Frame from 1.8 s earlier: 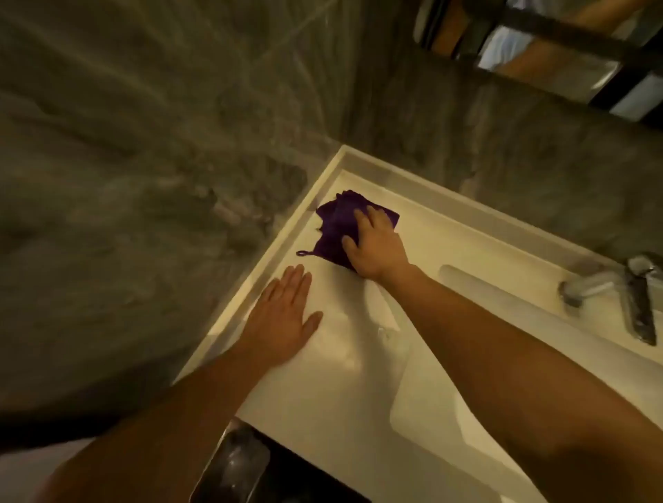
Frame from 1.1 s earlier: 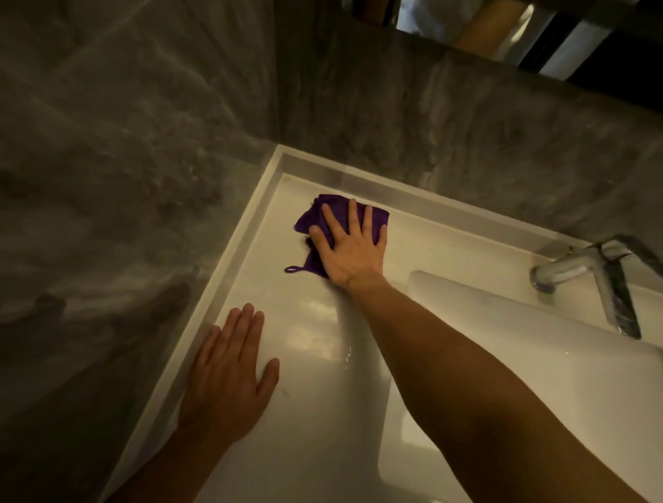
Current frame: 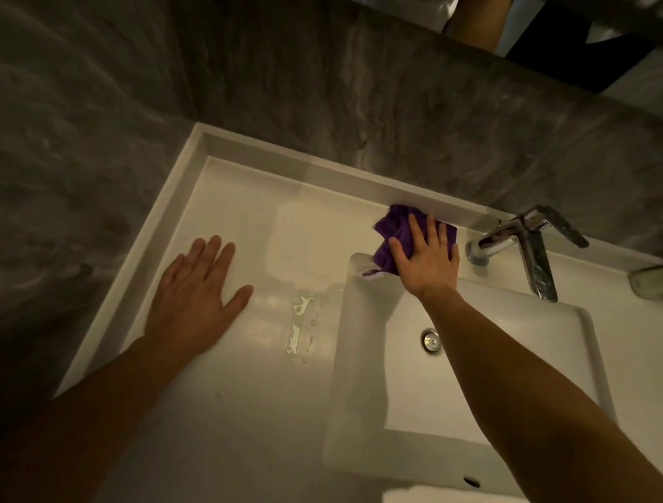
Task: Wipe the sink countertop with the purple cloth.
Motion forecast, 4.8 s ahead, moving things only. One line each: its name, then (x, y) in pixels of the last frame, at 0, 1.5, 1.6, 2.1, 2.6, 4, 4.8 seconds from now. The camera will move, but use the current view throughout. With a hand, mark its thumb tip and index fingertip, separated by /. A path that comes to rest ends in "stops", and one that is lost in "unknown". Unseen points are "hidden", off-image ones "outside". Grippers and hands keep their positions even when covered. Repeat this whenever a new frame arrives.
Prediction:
purple cloth: (411, 239) (281, 456) (299, 476) outside outside (543, 267) (635, 317)
left hand: (246, 285)/(227, 244) (245, 346)/(237, 304) (254, 379)/(242, 333) (406, 500)/(388, 463) (566, 435)/(543, 407) (445, 251)/(435, 226) (447, 260)/(442, 227)
right hand: (394, 239)/(414, 216) (284, 477)/(268, 444) (299, 493)/(287, 460) outside outside (528, 276)/(536, 258) (617, 320)/(635, 308)

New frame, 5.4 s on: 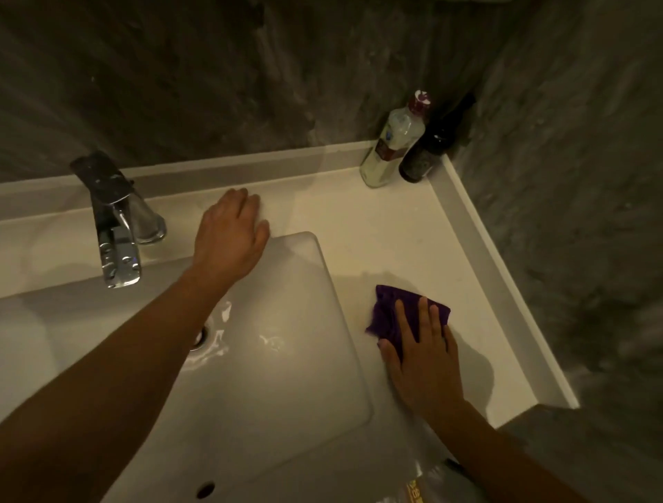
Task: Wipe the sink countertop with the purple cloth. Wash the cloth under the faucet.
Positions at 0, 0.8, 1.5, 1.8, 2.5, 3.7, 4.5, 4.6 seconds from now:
purple cloth: (407, 314) (429, 265) (387, 390) (310, 447) (153, 366) (194, 344) (187, 354) (179, 348)
left hand: (263, 224)/(252, 203) (261, 225)/(252, 200) (258, 332)/(253, 320) (238, 412)/(255, 418) (114, 336)/(146, 328) (159, 322)/(165, 322) (157, 296)/(171, 319) (151, 308)/(169, 324)
right hand: (386, 338)/(404, 304) (406, 276)/(419, 248) (370, 416)/(377, 377) (314, 453)/(302, 426) (144, 245)/(148, 235) (207, 323)/(196, 315) (165, 314)/(157, 333) (151, 318)/(166, 323)

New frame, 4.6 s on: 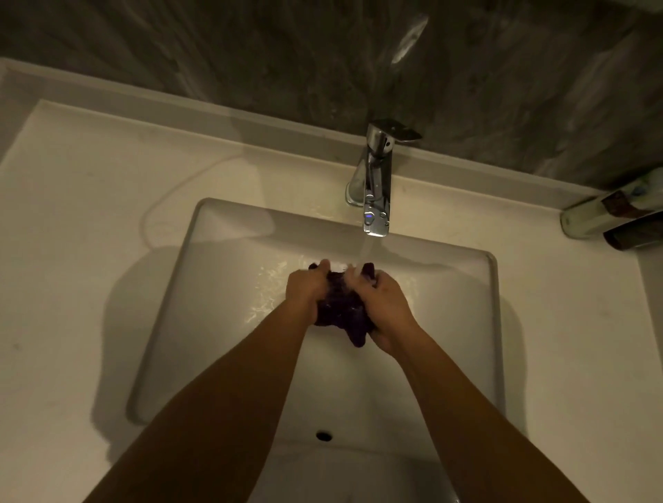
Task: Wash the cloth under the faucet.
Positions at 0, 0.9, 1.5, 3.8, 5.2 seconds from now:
purple cloth: (343, 304) (352, 318) (379, 279) (365, 273) (352, 308)
left hand: (330, 260)/(333, 280) (364, 255)/(358, 273) (386, 277)/(377, 271) (379, 253)/(369, 259) (342, 256)/(344, 283)
right hand: (346, 269)/(346, 278) (338, 268)/(324, 279) (372, 258)/(352, 271) unknown

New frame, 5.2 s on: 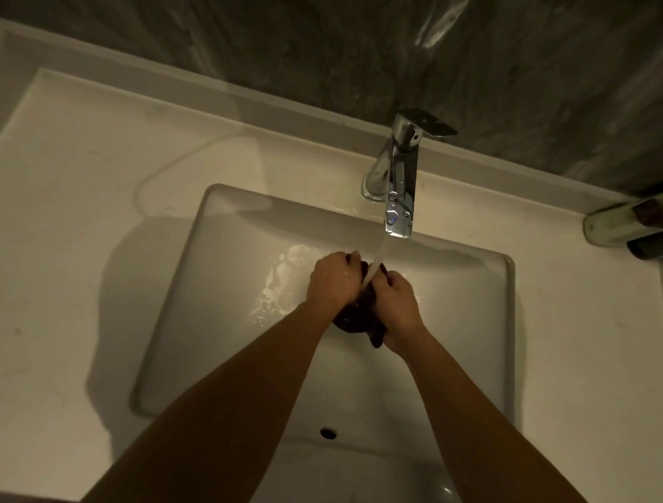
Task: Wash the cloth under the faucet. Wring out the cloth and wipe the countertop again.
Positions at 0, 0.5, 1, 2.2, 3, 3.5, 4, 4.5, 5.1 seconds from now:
purple cloth: (363, 306) (363, 306) (364, 306) (379, 323) (385, 309) (374, 328) (410, 349) (398, 336) (369, 333)
left hand: (354, 252)/(355, 280) (406, 267)/(396, 272) (362, 237)/(358, 271) (372, 299)/(398, 300) (400, 341)/(401, 343) (390, 357)/(387, 343) (449, 357)/(445, 361) (407, 374)/(400, 370) (384, 368)/(377, 353)

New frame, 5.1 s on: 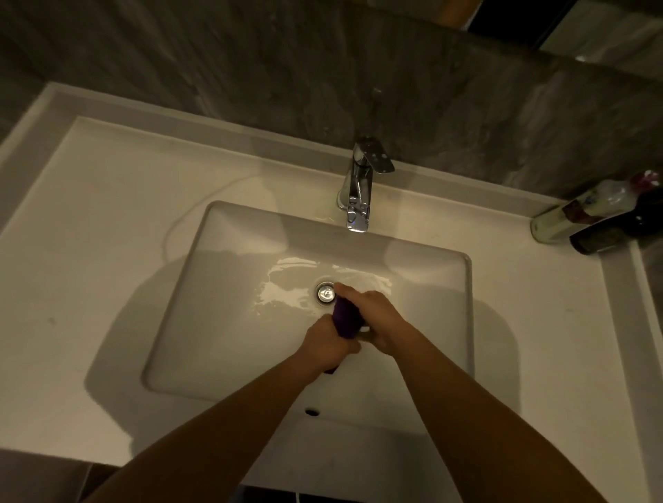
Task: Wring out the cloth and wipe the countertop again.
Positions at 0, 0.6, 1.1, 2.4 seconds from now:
purple cloth: (345, 320) (327, 321) (275, 305) (84, 220)
left hand: (359, 351)/(353, 340) (319, 291)/(325, 284) (257, 295)/(227, 279) (71, 218)/(63, 188)
right hand: (333, 288)/(339, 308) (337, 303)/(360, 299) (308, 269)/(305, 262) (82, 228)/(113, 194)

